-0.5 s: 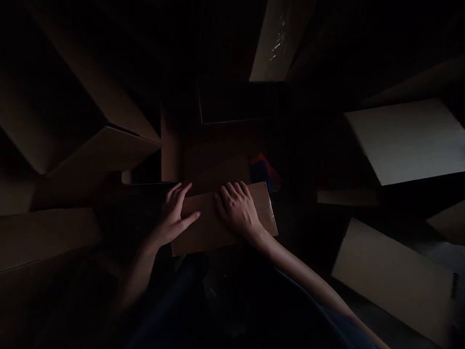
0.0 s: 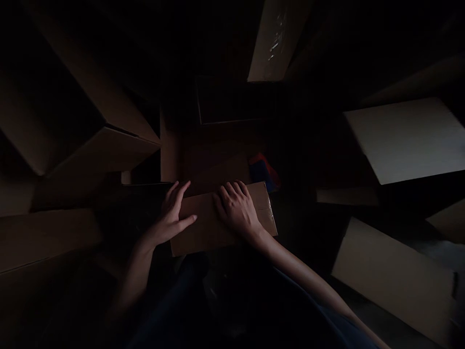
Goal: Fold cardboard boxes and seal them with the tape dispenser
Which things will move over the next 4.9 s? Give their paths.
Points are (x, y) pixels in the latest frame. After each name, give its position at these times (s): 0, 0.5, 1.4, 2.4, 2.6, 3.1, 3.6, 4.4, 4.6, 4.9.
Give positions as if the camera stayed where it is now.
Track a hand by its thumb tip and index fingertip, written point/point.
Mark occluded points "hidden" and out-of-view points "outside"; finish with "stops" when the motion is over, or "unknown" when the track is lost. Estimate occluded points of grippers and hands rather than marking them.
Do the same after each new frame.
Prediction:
left hand: (194, 212)/(190, 183) (191, 218)/(195, 184) (194, 216)/(192, 184) (192, 221)/(192, 183) (190, 222)/(192, 184) (185, 225)/(191, 187) (186, 227)/(192, 187) (189, 225)/(175, 189) stops

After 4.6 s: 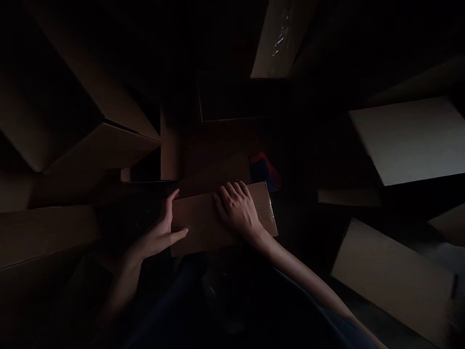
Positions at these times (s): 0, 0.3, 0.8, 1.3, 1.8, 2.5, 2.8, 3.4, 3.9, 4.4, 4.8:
left hand: (188, 225)/(178, 188) (186, 226)/(176, 189) (178, 229)/(171, 190) (188, 224)/(171, 190) (185, 227)/(173, 190) (177, 215)/(178, 195) (178, 216)/(178, 195) (173, 221)/(177, 194) (178, 217)/(177, 194) (179, 216)/(179, 195) (176, 219)/(179, 194)

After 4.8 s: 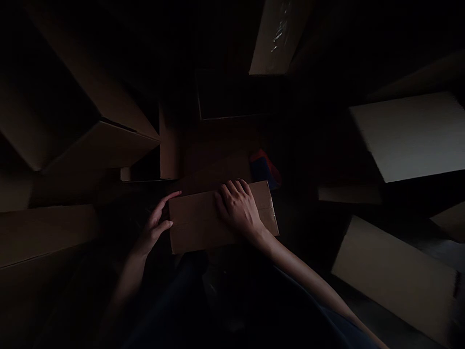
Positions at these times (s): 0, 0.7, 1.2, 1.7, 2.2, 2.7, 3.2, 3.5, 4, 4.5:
left hand: (176, 218)/(179, 193) (196, 210)/(174, 189) (195, 211)/(172, 185) (193, 214)/(173, 185) (190, 218)/(173, 186) (186, 221)/(174, 187) (184, 222)/(175, 190) (190, 223)/(174, 189) (184, 225)/(176, 188) (192, 217)/(174, 190)
right hand: (216, 193)/(219, 195) (215, 192)/(219, 194) (215, 192)/(218, 194) (213, 194)/(216, 180) (213, 194)/(215, 183) (213, 194)/(216, 189) stops

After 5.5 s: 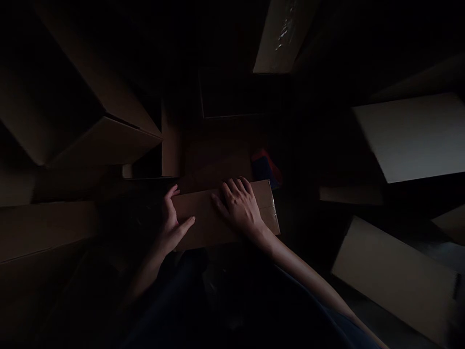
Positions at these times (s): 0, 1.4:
left hand: (194, 214)/(176, 186) (204, 211)/(181, 187)
right hand: (210, 196)/(218, 188) (213, 207)/(218, 190)

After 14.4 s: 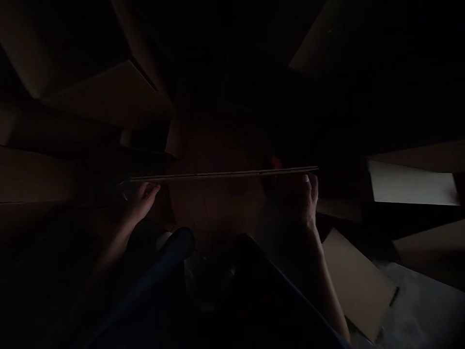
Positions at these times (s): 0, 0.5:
left hand: (161, 183)/(156, 187) (140, 172)/(149, 163)

